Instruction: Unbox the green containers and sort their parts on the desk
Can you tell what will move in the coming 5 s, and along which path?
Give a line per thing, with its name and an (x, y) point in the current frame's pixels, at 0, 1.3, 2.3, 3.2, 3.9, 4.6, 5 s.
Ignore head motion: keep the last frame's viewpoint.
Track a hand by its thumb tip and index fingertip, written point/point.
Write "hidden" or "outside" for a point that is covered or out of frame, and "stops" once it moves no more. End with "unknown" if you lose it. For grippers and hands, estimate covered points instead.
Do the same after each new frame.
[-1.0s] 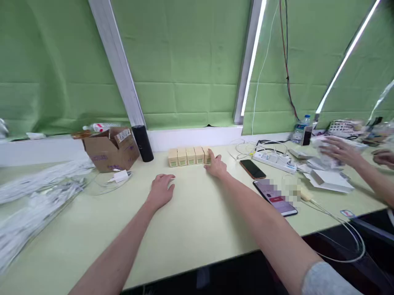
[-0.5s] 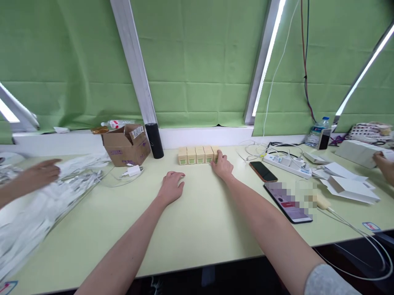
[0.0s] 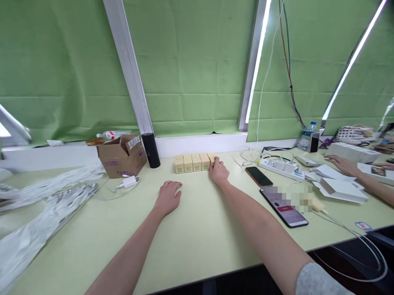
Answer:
small beige carton with green label: (213, 161) (200, 185) (201, 185) (191, 184) (198, 186) (198, 187) (195, 185)
left hand: (179, 191)/(182, 187) (188, 195)/(193, 191) (187, 193)/(193, 191) (191, 191)/(187, 180) (192, 192)/(197, 184) (193, 194)/(197, 184) (193, 192)/(191, 180)
right hand: (212, 166)/(215, 159) (210, 188)/(209, 178) (209, 191)/(206, 176) (202, 189)/(202, 176) (202, 193)/(200, 174) (203, 194)/(200, 175) (207, 179)/(212, 168)

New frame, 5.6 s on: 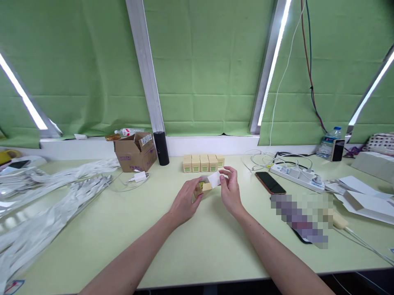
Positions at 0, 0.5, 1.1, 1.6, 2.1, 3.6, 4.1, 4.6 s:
small beige carton with green label: (206, 185) (205, 185) (202, 186) (201, 183) (191, 177) (205, 181) (203, 182) (201, 184)
green container lid with loop: hidden (202, 186) (203, 187) (208, 183) (223, 176) hidden (225, 183) (225, 183)
clear plastic container base: hidden hidden hidden (210, 186) (220, 178) hidden hidden hidden
left hand: (200, 194)/(203, 179) (199, 194)/(201, 175) (198, 192)/(204, 176) (196, 191)/(204, 176) (190, 184)/(185, 167) (199, 188)/(198, 178) (202, 190)/(199, 178) (201, 192)/(198, 179)
right hand: (222, 175)/(224, 169) (218, 190)/(204, 180) (207, 187)/(206, 186) (215, 179)/(215, 182) (228, 170)/(228, 174) (211, 180)/(210, 179) (209, 180)/(210, 180) (205, 185)/(207, 180)

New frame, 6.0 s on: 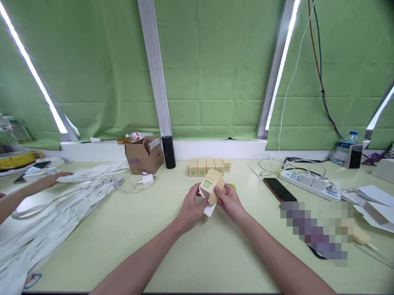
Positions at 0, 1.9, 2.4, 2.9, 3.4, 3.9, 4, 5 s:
small beige carton with green label: (211, 188) hidden (180, 187) (182, 185) stops
green container lid with loop: (232, 187) (232, 187) (231, 187) (230, 187) (219, 183) (223, 183) (221, 183) (206, 184)
clear plastic container base: hidden (231, 192) (230, 192) (230, 192) (216, 187) (222, 188) (220, 188) (206, 191)
right hand: (215, 186)/(215, 184) (210, 198)/(211, 193) (224, 187)/(223, 185) (232, 196)/(231, 184) (220, 185)/(220, 180) (227, 183)/(220, 182) (227, 183)/(220, 183) (214, 192)/(211, 182)

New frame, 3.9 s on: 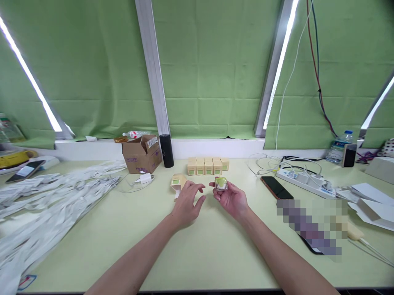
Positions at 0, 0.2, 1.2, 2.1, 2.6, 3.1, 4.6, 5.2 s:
green container lid with loop: (221, 182) (219, 182) (204, 183) (208, 191) (207, 193) (205, 191) (199, 187) (199, 187)
clear plastic container base: (220, 187) (218, 187) (204, 190) (213, 190) (212, 193) (211, 192) (232, 174) (235, 184)
left hand: (203, 197)/(205, 189) (202, 197)/(205, 190) (203, 190)/(200, 180) (205, 195)/(205, 186) (202, 193)/(205, 196) (200, 191)/(202, 194) (194, 184)/(192, 190) (196, 184)/(193, 190)
right hand: (226, 181)/(218, 181) (225, 182)/(218, 182) (212, 191)/(209, 181) (215, 195)/(211, 184) (209, 200)/(206, 186) (209, 198)/(205, 185) (231, 178)/(235, 169) (238, 187)/(236, 178)

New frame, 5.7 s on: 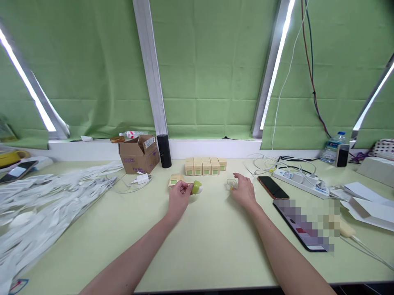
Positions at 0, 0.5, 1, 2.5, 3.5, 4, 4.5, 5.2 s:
green container lid with loop: (195, 188) (194, 190) (201, 192) stops
small white insert: (199, 189) (199, 189) (205, 193) (207, 192) (207, 193) (206, 193) (208, 191) (209, 188)
left hand: (194, 183)/(190, 189) (196, 186)/(191, 190) (203, 191)/(198, 193) (205, 191)/(203, 188) (204, 192)/(205, 188) (204, 192)/(206, 188) (206, 195)/(207, 187) (207, 194)/(206, 189)
right hand: (236, 189)/(232, 175) (209, 197)/(207, 182) (205, 200)/(203, 187) (208, 197)/(204, 187) (209, 197)/(202, 189) (208, 197)/(202, 189) (210, 195)/(205, 187) (211, 187)/(208, 185)

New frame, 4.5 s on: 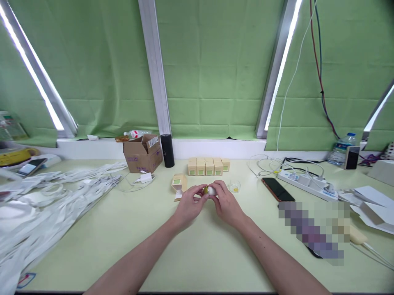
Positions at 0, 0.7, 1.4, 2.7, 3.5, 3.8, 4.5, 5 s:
small white insert: (211, 191) (212, 188) (224, 179) (225, 185) (225, 188) (225, 188) hidden hidden
left hand: (209, 195)/(210, 188) (210, 195)/(209, 189) (204, 192)/(203, 183) (205, 193)/(204, 184) (205, 193)/(204, 184) (205, 193)/(204, 183) (206, 192)/(200, 181) (201, 188)/(203, 196)
right hand: (213, 195)/(208, 187) (214, 188)/(211, 185) (227, 178)/(224, 175) (231, 190)/(223, 181) (233, 192)/(227, 178) (230, 190)/(226, 177) (214, 197)/(212, 183) (209, 202)/(207, 184)

